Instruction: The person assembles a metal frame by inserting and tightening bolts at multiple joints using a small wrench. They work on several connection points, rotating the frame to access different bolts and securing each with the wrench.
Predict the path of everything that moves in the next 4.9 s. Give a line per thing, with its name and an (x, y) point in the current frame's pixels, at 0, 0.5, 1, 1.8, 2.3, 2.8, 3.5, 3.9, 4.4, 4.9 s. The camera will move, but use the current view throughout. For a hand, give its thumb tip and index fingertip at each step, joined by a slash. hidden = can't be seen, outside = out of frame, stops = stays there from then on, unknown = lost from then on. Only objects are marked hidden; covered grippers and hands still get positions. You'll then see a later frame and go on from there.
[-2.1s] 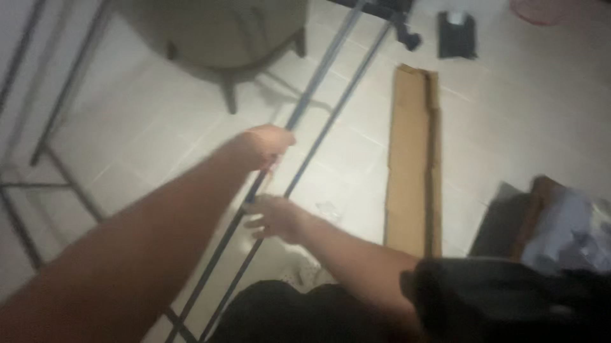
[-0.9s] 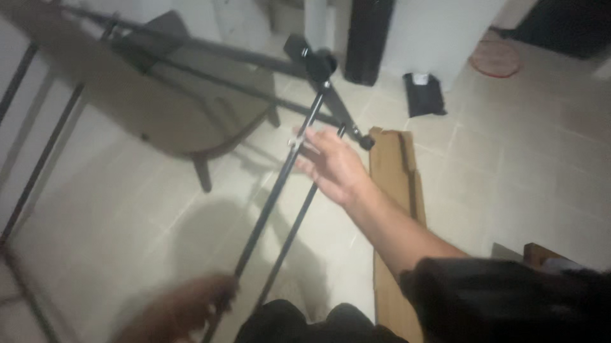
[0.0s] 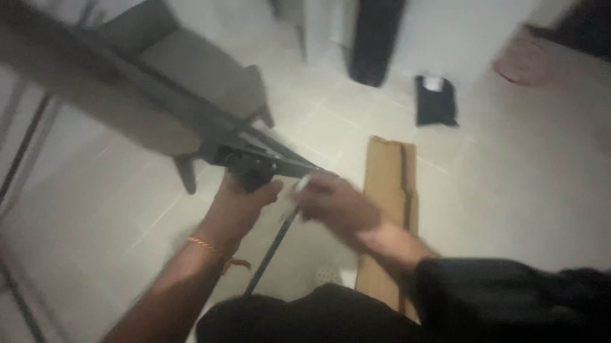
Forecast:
black metal frame with caster wheels: (286, 168) (209, 189) (48, 236) outside outside outside outside outside outside outside
small silver wrench: (299, 189) (178, 166) outside outside outside outside outside outside outside outside
left hand: (280, 179)/(269, 158) (180, 191)/(175, 188) outside/(10, 238) outside outside outside outside outside outside outside
right hand: (297, 198)/(299, 206) (184, 141)/(188, 144) outside outside outside outside outside outside outside outside

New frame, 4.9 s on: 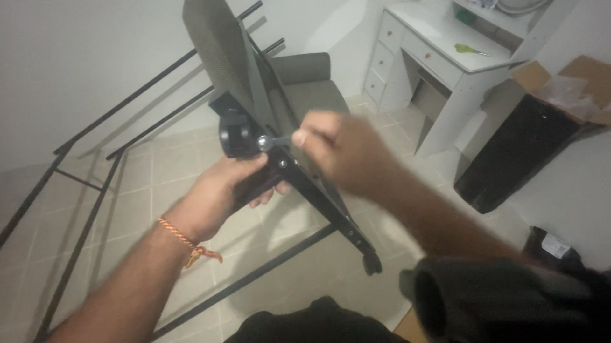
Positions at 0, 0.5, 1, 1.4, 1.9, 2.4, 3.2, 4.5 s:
black metal frame with caster wheels: (311, 192) (333, 198) (339, 195) (332, 178) (319, 175) (316, 176) (292, 138) (308, 148)
small silver wrench: (281, 141) (274, 159) (251, 183) (314, 134) (292, 102) (282, 111) (284, 135) (307, 147)
left hand: (263, 154)/(283, 179) (263, 157)/(276, 153) (243, 145)/(288, 146) (287, 143)/(288, 127) (272, 134)/(274, 123) (271, 134)/(275, 127) (268, 136)/(275, 129) (275, 131)/(285, 112)
right hand: (299, 137)/(306, 149) (264, 176)/(247, 195) (262, 184)/(267, 219) (337, 140)/(337, 144) (310, 104)/(312, 97) (299, 105)/(303, 99) (289, 161)/(294, 167) (312, 167)/(307, 187)

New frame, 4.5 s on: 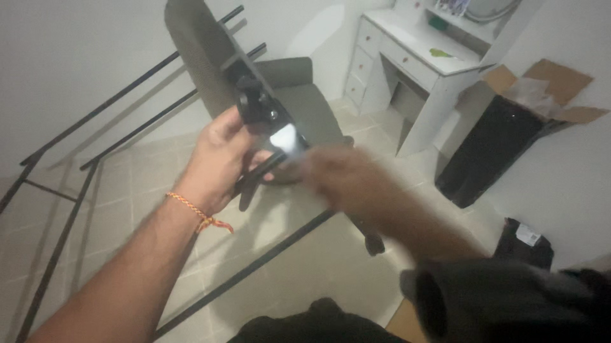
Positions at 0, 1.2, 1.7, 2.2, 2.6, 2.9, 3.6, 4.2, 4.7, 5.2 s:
black metal frame with caster wheels: (291, 145) (313, 172) (332, 173) (324, 168) (323, 171) (321, 171) (321, 173) (314, 141) (333, 168) (328, 173)
small silver wrench: (289, 143) (283, 125) (274, 131) (299, 102) (291, 103) (289, 96) (295, 119) (282, 127) (330, 111) (301, 98)
left hand: (258, 128)/(267, 110) (260, 127)/(265, 105) (266, 119)/(270, 109) (270, 125)/(274, 101) (271, 118)/(279, 107) (270, 120)/(277, 104) (269, 125)/(277, 108) (271, 119)/(275, 102) (272, 123)/(280, 102) (276, 128)/(285, 106)
right hand: (294, 162)/(290, 182) (302, 137)/(310, 151) (269, 157)/(254, 165) (321, 100)/(326, 101) (304, 95)/(306, 91) (301, 84)/(313, 80) (300, 114)/(309, 123) (288, 146)/(271, 163) (321, 130)/(311, 142) (326, 87)/(336, 92)

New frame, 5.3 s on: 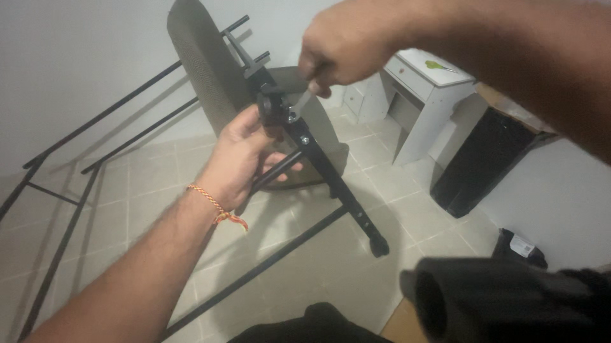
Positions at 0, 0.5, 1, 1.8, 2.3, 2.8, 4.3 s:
black metal frame with caster wheels: (329, 174) (330, 172) (330, 173) (333, 175) (361, 196) (341, 163) (330, 170)
small silver wrench: (302, 103) (298, 106) (298, 103) (310, 121) (305, 125) (295, 142) (300, 102)
left hand: (281, 128)/(287, 110) (279, 126)/(284, 108) (281, 127)/(287, 106) (281, 124)/(288, 107) (290, 124)/(295, 109) (284, 116)/(290, 98) (281, 123)/(288, 104)
right hand: (325, 92)/(327, 96) (305, 91)/(303, 93) (309, 87)/(308, 86) (324, 118)/(334, 136) (304, 144)/(290, 154) (297, 150)/(278, 151) (301, 93)/(308, 80)

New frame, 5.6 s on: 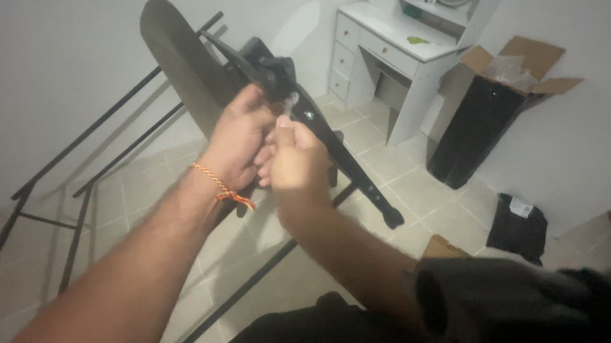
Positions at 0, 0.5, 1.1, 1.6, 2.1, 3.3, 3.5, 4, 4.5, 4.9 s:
black metal frame with caster wheels: (336, 151) (337, 152) (331, 157) (330, 158) (328, 158) (350, 150) (345, 149) (347, 155) (347, 155) (353, 157)
small silver wrench: (288, 108) (310, 109) (298, 82) (293, 82) (292, 92) (345, 95) (341, 93) (325, 100) (322, 101) (332, 112)
left hand: (278, 111)/(284, 92) (277, 104)/(283, 81) (279, 110)/(284, 92) (275, 108)/(281, 91) (271, 112)/(275, 92) (322, 123)/(297, 66) (319, 125)/(315, 86) (315, 125)/(311, 82) (314, 118)/(308, 78) (313, 119)/(311, 88)
right hand: (287, 122)/(271, 142) (316, 117)/(311, 125) (309, 71)/(319, 70) (298, 69)/(310, 65) (293, 77)/(308, 74) (369, 98)/(371, 103) (353, 86)/(358, 90) (339, 90)/(345, 89) (340, 96)/(349, 97) (343, 104)/(352, 107)

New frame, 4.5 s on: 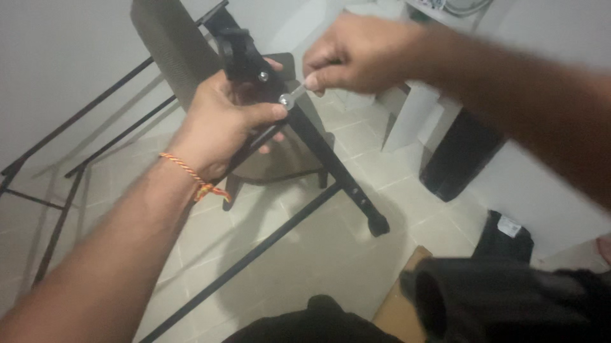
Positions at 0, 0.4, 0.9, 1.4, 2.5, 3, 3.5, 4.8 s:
black metal frame with caster wheels: (320, 148) (326, 151) (312, 132) (326, 112) (338, 140) (334, 145) (324, 137) (366, 129)
small silver wrench: (297, 93) (307, 104) (314, 118) (316, 109) (319, 86) (318, 102) (319, 110) (334, 93)
left hand: (285, 109)/(281, 69) (286, 111)/(285, 80) (298, 108)/(296, 77) (305, 93)/(306, 62) (295, 84)/(305, 63) (287, 95)/(296, 71) (291, 97)/(297, 70) (355, 212)/(333, 169)
right hand: (314, 89)/(325, 90) (318, 97)/(327, 100) (329, 126)/(323, 145) (328, 131)/(314, 143) (323, 83)/(338, 79) (327, 101)/(330, 111) (332, 113)/(331, 132) (355, 108)/(352, 124)

